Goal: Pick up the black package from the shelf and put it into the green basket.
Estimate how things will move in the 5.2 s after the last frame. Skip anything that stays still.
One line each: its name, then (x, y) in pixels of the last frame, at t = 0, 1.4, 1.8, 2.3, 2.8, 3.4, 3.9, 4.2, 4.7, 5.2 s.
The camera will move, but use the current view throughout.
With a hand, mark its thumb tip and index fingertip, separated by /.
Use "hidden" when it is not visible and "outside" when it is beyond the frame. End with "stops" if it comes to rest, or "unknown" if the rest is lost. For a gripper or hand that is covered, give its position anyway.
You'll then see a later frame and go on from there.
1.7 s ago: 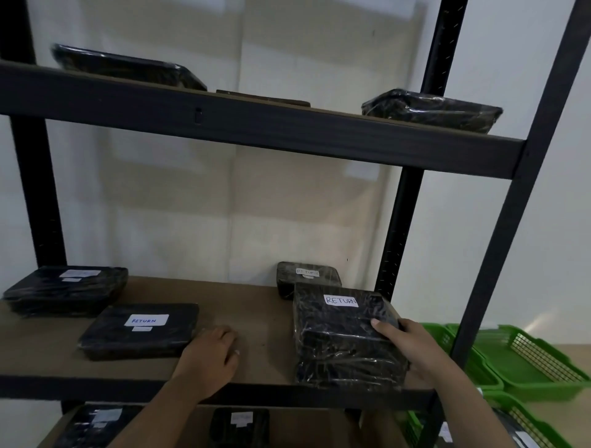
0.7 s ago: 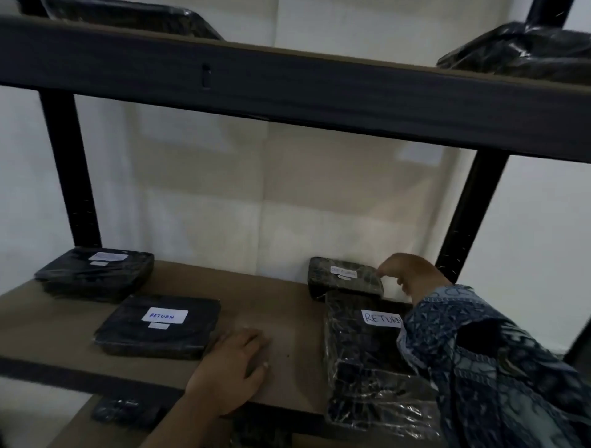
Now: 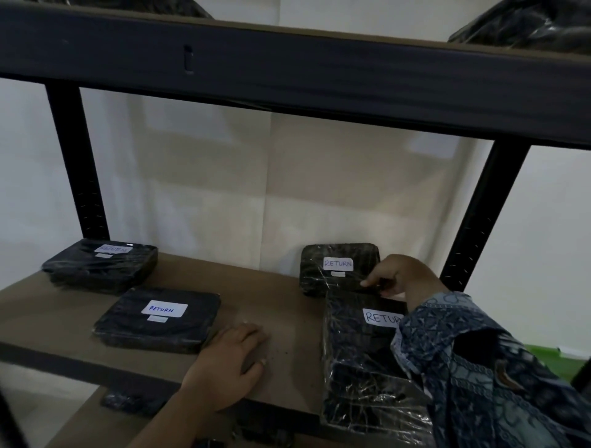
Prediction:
black wrapped package with RETURN label: (339, 269) (403, 353) outside outside outside (509, 381) (460, 370) (450, 364) (478, 377) (478, 377)
left hand: (262, 358)/(269, 326) (274, 439)/(280, 395) outside outside outside (481, 440)/(453, 415) (480, 424)/(444, 409) (476, 424)/(442, 408) (495, 420)/(462, 389) outside
right hand: (363, 291)/(369, 285) (466, 383)/(455, 355) outside outside outside (542, 391)/(540, 390) (487, 377)/(488, 385) (476, 369)/(480, 383) (505, 385)/(502, 373) outside

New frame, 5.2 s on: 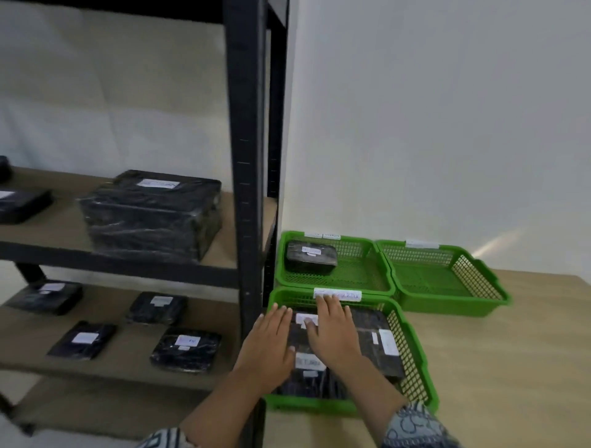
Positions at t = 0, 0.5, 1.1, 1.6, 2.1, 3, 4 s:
flat black package with RETURN label: (17, 203) (17, 203) (17, 203) (17, 203) (17, 203) (6, 201) outside
left hand: (294, 339)/(288, 303) (100, 385)/(86, 331) outside outside outside outside outside
right hand: (307, 314)/(318, 291) (119, 357)/(148, 309) outside outside outside/(5, 188) outside/(36, 195) outside/(41, 210)

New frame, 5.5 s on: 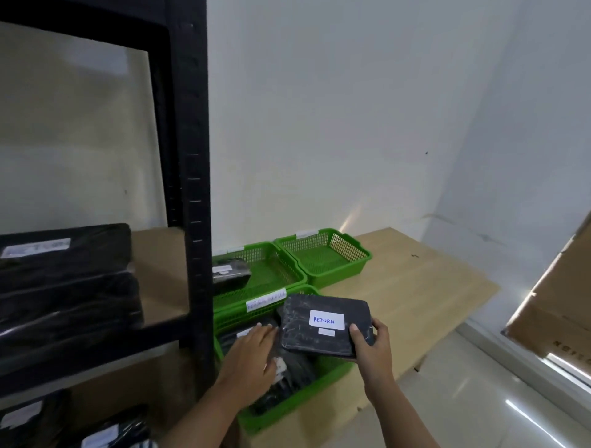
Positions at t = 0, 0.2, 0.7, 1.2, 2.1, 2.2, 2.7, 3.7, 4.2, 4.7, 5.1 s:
flat black package with RETURN label: (326, 325) (320, 297) (279, 272) (251, 284) (237, 294) stops
left hand: (275, 352)/(276, 322) (272, 325)/(270, 300) (242, 307)/(233, 294) (225, 306)/(201, 295) (225, 303)/(202, 292) (227, 300)/(206, 287) (258, 320)/(241, 297) outside outside outside unknown
right hand: (352, 325)/(365, 317) (341, 298)/(353, 291) (293, 269)/(300, 264) (261, 274)/(269, 272) (251, 287)/(258, 290) (255, 283)/(261, 279) (269, 304)/(269, 287) outside outside outside outside

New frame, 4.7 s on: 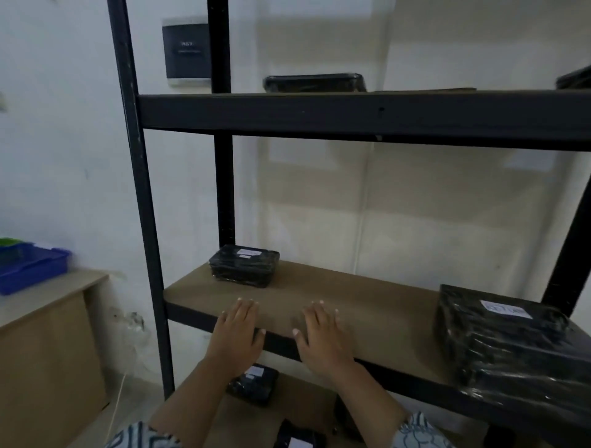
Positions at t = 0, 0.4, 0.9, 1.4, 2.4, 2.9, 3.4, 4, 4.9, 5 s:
thick black wrapped package with RETURN label: (245, 264) (245, 264) (245, 264) (246, 263) (342, 333) outside outside outside outside outside
left hand: (264, 323)/(258, 296) (214, 291)/(220, 277) (210, 302)/(212, 302) (209, 297)/(212, 295) (271, 360)/(273, 343) outside outside outside outside/(569, 429) outside/(561, 419)
right hand: (295, 325)/(303, 302) (257, 281)/(272, 268) (246, 256)/(272, 265) (245, 274)/(272, 266) (369, 347)/(381, 339) outside outside outside outside outside

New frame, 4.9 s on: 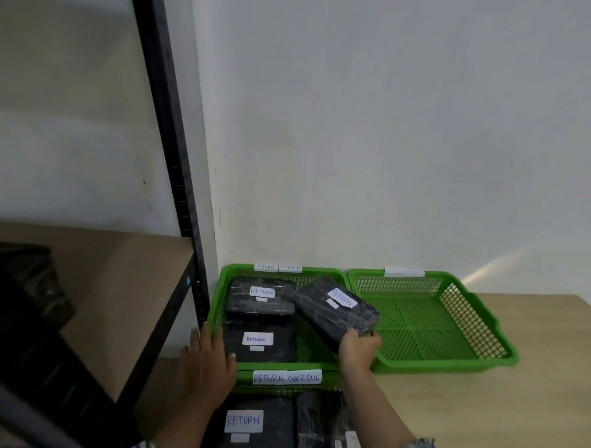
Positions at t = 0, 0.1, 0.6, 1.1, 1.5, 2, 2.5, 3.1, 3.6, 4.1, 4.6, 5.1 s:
thick black wrapped package with RETURN label: (336, 309) (334, 305) (326, 303) (321, 309) (320, 314) stops
left hand: (230, 380)/(218, 352) (232, 367)/(215, 343) (234, 347)/(209, 327) (236, 347)/(214, 320) (250, 372)/(235, 328) outside/(214, 417) outside outside outside outside outside outside/(37, 447)
right hand: (351, 335)/(370, 335) (345, 329)/(366, 330) (317, 317)/(338, 332) (297, 325)/(314, 329) (279, 356)/(306, 331) outside/(262, 412) outside outside outside outside outside/(116, 441) outside

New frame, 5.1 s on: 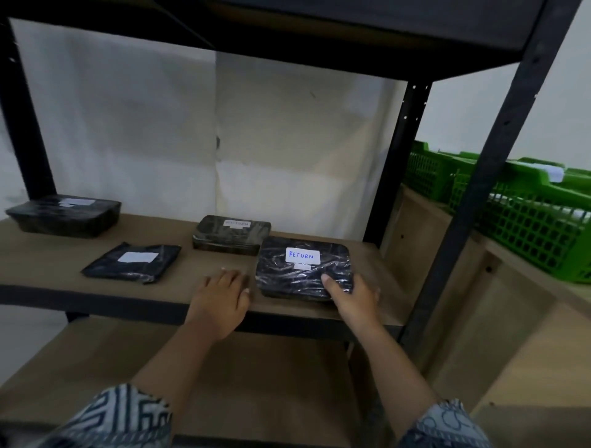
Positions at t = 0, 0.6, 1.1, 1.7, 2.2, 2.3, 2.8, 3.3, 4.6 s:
shiny black wrapped package with RETURN label: (303, 268) (307, 266) (330, 209) (535, 91) outside outside outside outside (543, 182)
left hand: (247, 286)/(245, 272) (247, 287)/(242, 279) (257, 242)/(254, 221) (390, 135)/(376, 110) outside outside outside outside/(586, 129) (577, 160)/(545, 153)
right hand: (324, 273)/(339, 274) (325, 275)/(345, 271) (365, 214)/(376, 221) outside outside outside outside outside (564, 179)/(574, 196)

